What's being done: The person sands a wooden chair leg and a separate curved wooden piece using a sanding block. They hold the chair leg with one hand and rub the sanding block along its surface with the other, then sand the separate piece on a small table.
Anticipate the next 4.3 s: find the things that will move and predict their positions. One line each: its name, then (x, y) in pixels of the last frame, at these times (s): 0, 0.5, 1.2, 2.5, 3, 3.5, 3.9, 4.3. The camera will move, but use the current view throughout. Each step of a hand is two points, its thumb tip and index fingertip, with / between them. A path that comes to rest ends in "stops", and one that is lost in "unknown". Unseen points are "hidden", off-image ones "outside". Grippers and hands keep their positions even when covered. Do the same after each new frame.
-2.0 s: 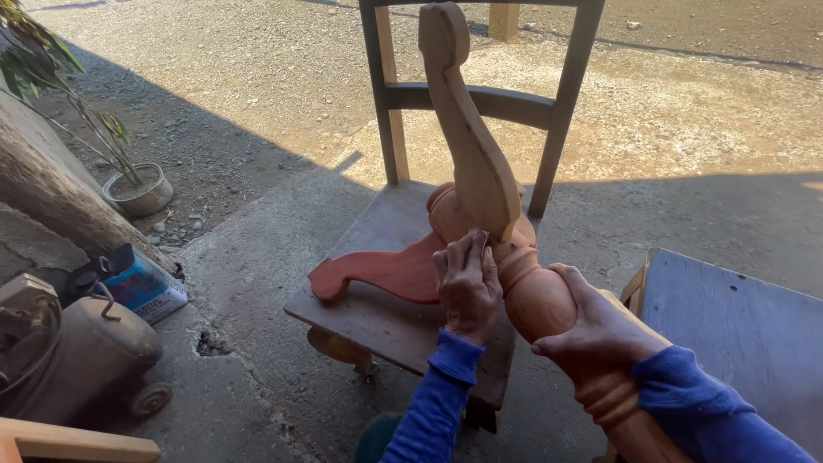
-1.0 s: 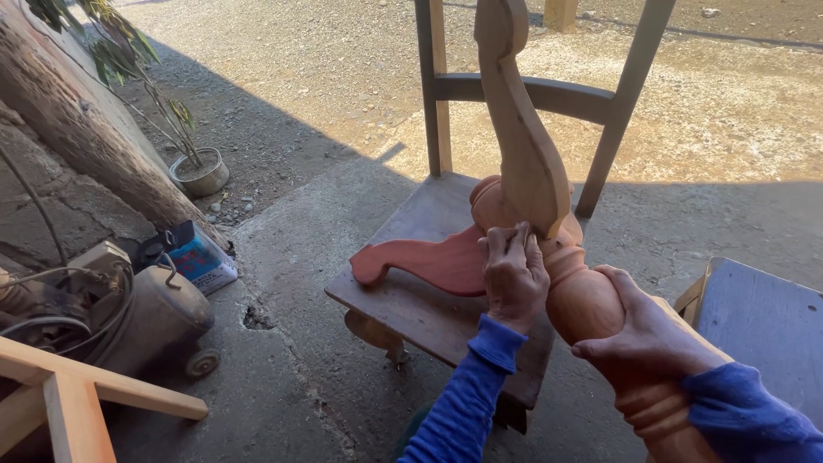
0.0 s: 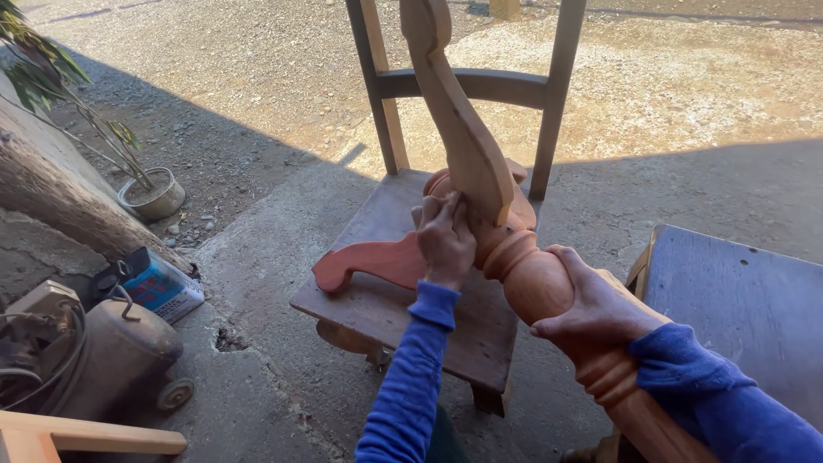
small folded sandpaper block: (458, 198) (479, 237) (430, 204) (447, 228) (453, 212) (479, 235) (479, 233) (458, 194)
left hand: (462, 204)/(460, 190) (477, 239)/(470, 225) (435, 204)/(437, 217) (457, 227)/(454, 223) (463, 218)/(454, 208) (481, 237)/(475, 220) (475, 232)/(471, 214) (462, 201)/(460, 190)

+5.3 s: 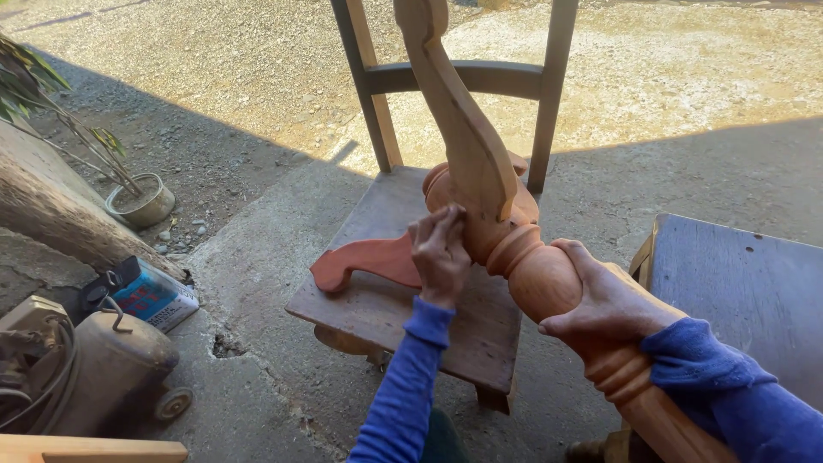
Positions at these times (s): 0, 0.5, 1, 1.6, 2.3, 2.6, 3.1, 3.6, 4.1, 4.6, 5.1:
small folded sandpaper block: (458, 212) (431, 186) (456, 199) (427, 197) (426, 195) (425, 190) (459, 202) (483, 229) (438, 179) (457, 233) (446, 248)
left hand: (456, 215)/(455, 204) (440, 190)/(441, 184) (460, 208)/(458, 196) (432, 199)/(432, 194) (430, 197)/(428, 190) (432, 196)/(430, 187) (460, 208)/(461, 195) (484, 235)/(487, 225) (437, 194)/(444, 179) (450, 235)/(452, 219) (427, 256)/(444, 238)
right hand: (540, 325)/(546, 240) (538, 324)/(545, 240) (539, 325)/(546, 242) (572, 217)/(547, 177) (452, 191)/(445, 173) (512, 292)/(529, 225) (584, 349)/(603, 257) stops

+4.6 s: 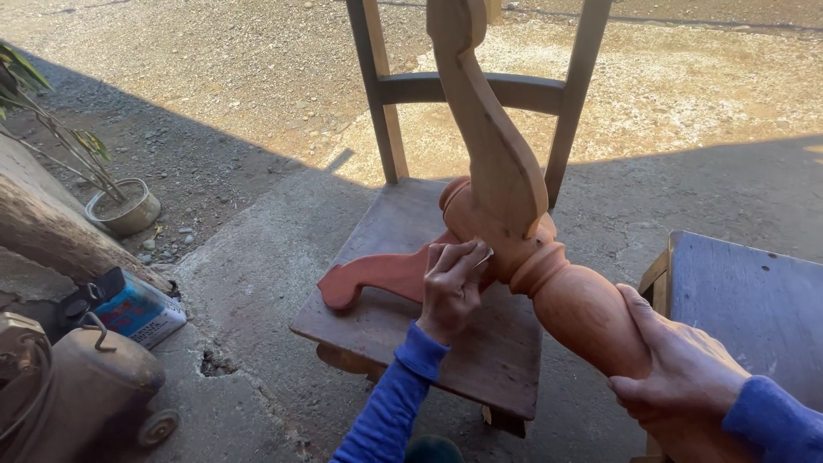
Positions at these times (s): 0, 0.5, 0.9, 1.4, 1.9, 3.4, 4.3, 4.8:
small folded sandpaper block: (485, 255) (469, 268) (471, 288) (483, 295) (464, 313) (377, 280) (336, 266) (348, 261)
left hand: (476, 256)/(480, 239) (447, 277)/(467, 258) (451, 297)/(471, 276) (460, 307)/(482, 286) (443, 320)/(461, 299) (369, 287)/(379, 274) (338, 272)/(334, 265) (350, 267)/(349, 261)
right hand: (617, 380)/(629, 282) (617, 381)/(631, 284) (615, 380)/(629, 284) (617, 380)/(629, 284) (619, 379)/(632, 284) (632, 388)/(640, 284) (545, 311)/(569, 235) (541, 313)/(564, 236)

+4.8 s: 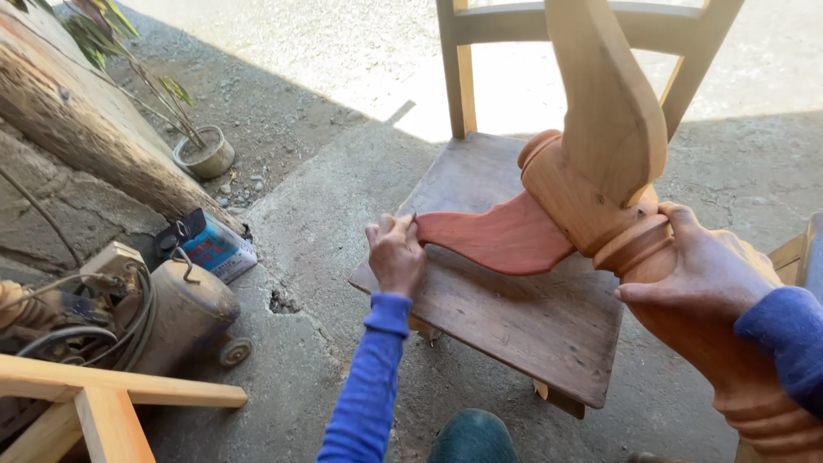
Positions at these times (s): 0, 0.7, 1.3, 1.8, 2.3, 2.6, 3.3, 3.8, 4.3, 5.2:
small folded sandpaper block: (411, 220) (410, 213) (413, 229) (395, 229) (393, 252) (391, 257) (490, 233) (511, 229) (541, 258) (553, 233)
left hand: (413, 226)/(411, 220) (414, 216)/(413, 218) (418, 233)/(415, 226) (398, 234)/(393, 227) (396, 256)/(394, 253) (396, 260)/(392, 251) (492, 242)/(498, 227) (501, 246)/(515, 230) (523, 266)/(538, 252) (548, 239)/(544, 227)

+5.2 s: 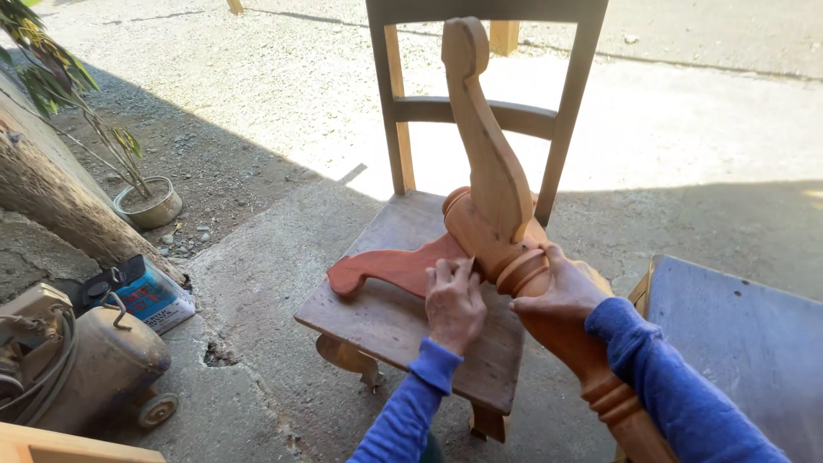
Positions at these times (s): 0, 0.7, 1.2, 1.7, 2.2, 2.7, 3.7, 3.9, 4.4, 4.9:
turned wooden pedestal with curved feet: (513, 260) (519, 252) (512, 256) (512, 258) (510, 258) (514, 254) (485, 303) (483, 306) (479, 309) (475, 307)
small folded sandpaper block: (469, 265) (494, 250) (483, 253) (461, 226) (439, 211) (438, 228) (414, 242) (420, 268) (422, 292) (406, 161)
left hand: (465, 270)/(462, 260) (501, 258)/(496, 248) (488, 262)/(486, 248) (463, 231)/(460, 222) (447, 212)/(448, 222) (444, 223)/(446, 230) (420, 240)/(414, 237) (427, 270)/(435, 275) (428, 281)/(429, 277) (405, 169)/(413, 148)
right hand: (517, 306)/(545, 245) (526, 314)/(542, 237) (526, 319)/(539, 239) (524, 318)/(538, 238) (524, 315)/(537, 234) (536, 307)/(547, 244) (490, 378)/(517, 284) (491, 377)/(516, 284) (487, 382)/(516, 291) (483, 378)/(516, 288)

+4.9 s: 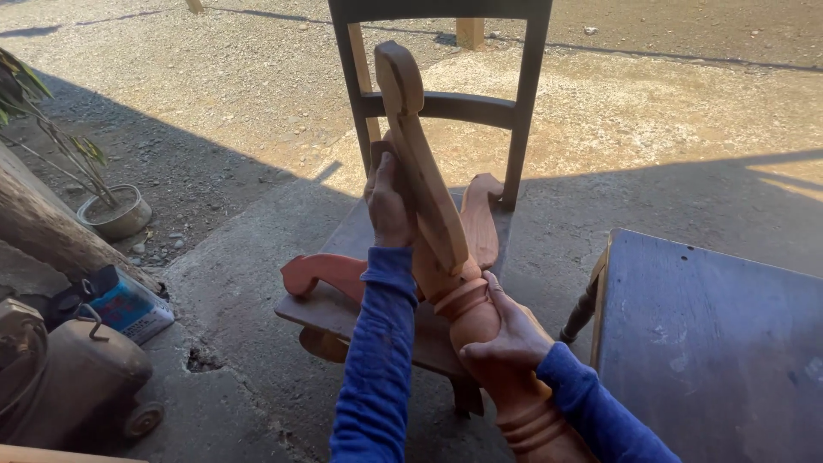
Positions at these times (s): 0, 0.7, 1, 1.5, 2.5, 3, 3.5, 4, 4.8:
turned wooden pedestal with curved feet: (455, 286) (434, 291) (429, 293) (458, 257) (469, 252) (465, 252) (462, 245) (464, 250) (464, 242)
small folded sandpaper block: (381, 153) (347, 173) (317, 186) (360, 159) (419, 233) (374, 211) (395, 202) (381, 234) (399, 184)
left hand: (380, 160)/(386, 141) (365, 167)/(373, 161) (332, 176)/(342, 175) (375, 142)/(372, 133) (414, 246)/(419, 223) (384, 212)/(389, 209) (399, 205)/(406, 208) (377, 235)/(381, 230) (393, 186)/(403, 207)
right hand: (466, 351)/(492, 266) (481, 395)/(494, 311) (489, 387)/(494, 307) (536, 319)/(512, 267) (484, 289)/(487, 233) (475, 282)/(483, 238) (450, 269)/(460, 251) (453, 271)/(459, 243) (451, 263)/(454, 238)

